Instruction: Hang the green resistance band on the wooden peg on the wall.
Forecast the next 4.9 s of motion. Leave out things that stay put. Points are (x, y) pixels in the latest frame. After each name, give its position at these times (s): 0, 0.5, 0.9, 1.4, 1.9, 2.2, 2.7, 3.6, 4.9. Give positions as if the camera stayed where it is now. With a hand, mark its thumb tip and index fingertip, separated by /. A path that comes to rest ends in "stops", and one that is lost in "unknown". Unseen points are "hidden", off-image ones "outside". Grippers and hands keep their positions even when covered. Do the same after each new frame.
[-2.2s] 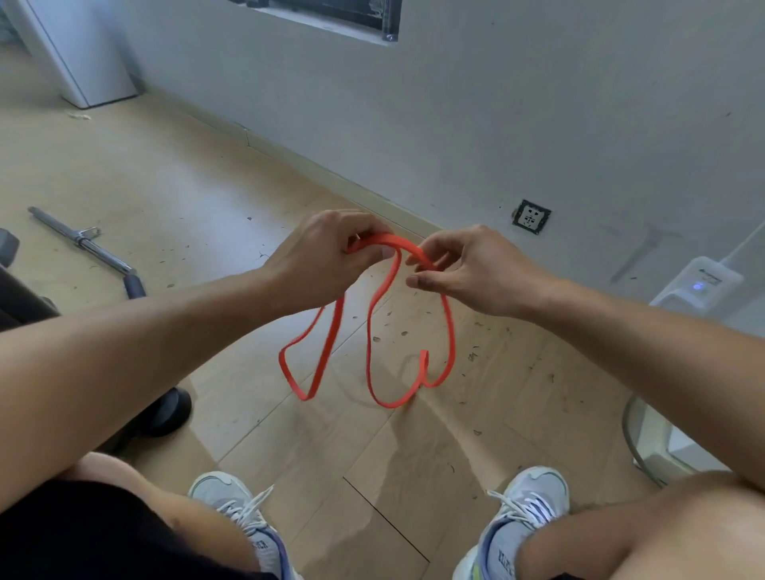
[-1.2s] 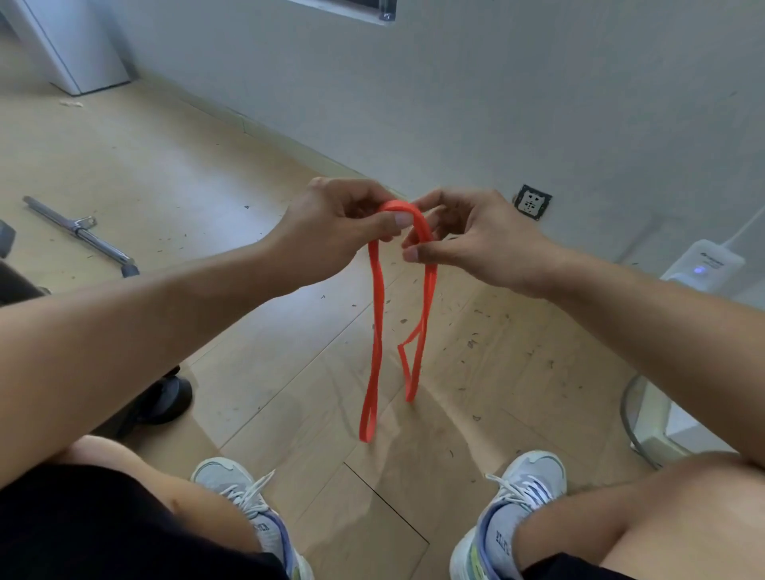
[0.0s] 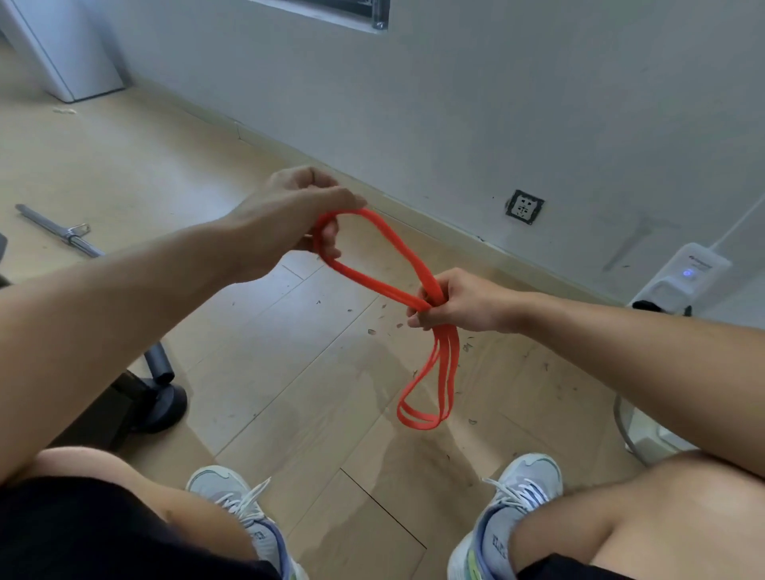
orange resistance band: (433, 299) (437, 296) (404, 286) (392, 277) (386, 261) (395, 243) (391, 258) (386, 280) (382, 280)
left hand: (365, 199)/(350, 206) (351, 264)/(341, 267) (382, 309)/(375, 261) (395, 289)/(380, 281) (359, 297)/(344, 289) (383, 315)/(373, 296) (390, 281)/(374, 283) (394, 294)/(371, 300) (380, 314)/(381, 301)
right hand: (409, 322)/(414, 322) (437, 319)/(440, 314) (400, 304)/(400, 297) (393, 321)/(399, 316) (408, 282)/(409, 277) (397, 264)/(401, 253) (397, 281)/(404, 274) (409, 295)/(403, 303) (396, 294)/(394, 292)

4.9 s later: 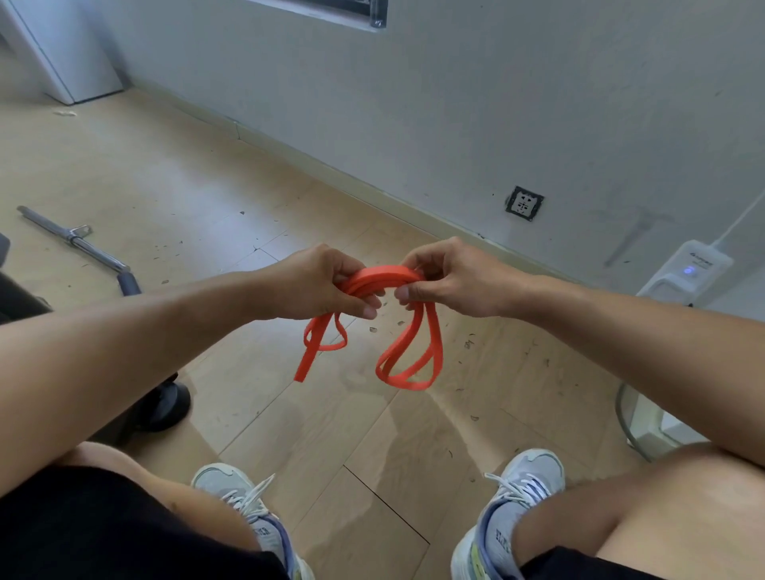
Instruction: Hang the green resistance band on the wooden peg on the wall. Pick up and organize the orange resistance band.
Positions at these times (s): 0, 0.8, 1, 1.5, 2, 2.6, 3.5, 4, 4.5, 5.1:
orange resistance band: (382, 277) (390, 278) (394, 269) (388, 245) (399, 235) (357, 289) (426, 239) outside hidden hidden
left hand: (381, 311)/(382, 299) (386, 314)/(385, 298) (385, 291)/(382, 286) (421, 301)/(415, 265) (435, 268)/(426, 259) (360, 312)/(357, 303) (416, 258)/(416, 242) outside unknown
right hand: (397, 292)/(395, 289) (396, 283)/(395, 284) (400, 295)/(398, 282) (390, 250)/(391, 252) (397, 158)/(394, 157) (464, 319)/(458, 287) (440, 253)/(434, 235) outside unknown

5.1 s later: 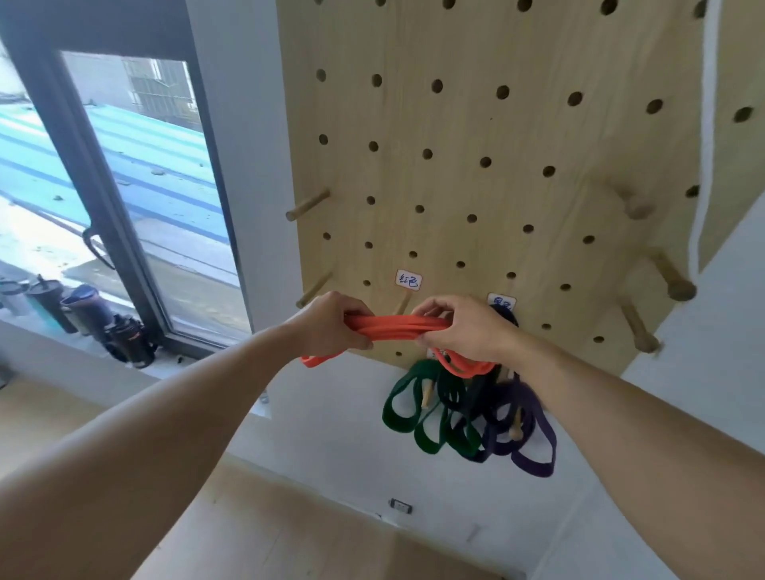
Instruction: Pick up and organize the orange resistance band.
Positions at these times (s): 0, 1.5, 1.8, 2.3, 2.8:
orange resistance band: (394, 326) (399, 303) stops
left hand: (371, 347)/(376, 330) (388, 317)/(395, 292) (386, 300)/(395, 283) (385, 304)/(390, 281) (382, 308)/(391, 284)
right hand: (417, 340)/(411, 324) (405, 312)/(407, 288) (406, 302)/(410, 286) (408, 306)/(412, 288) (409, 308)/(417, 288)

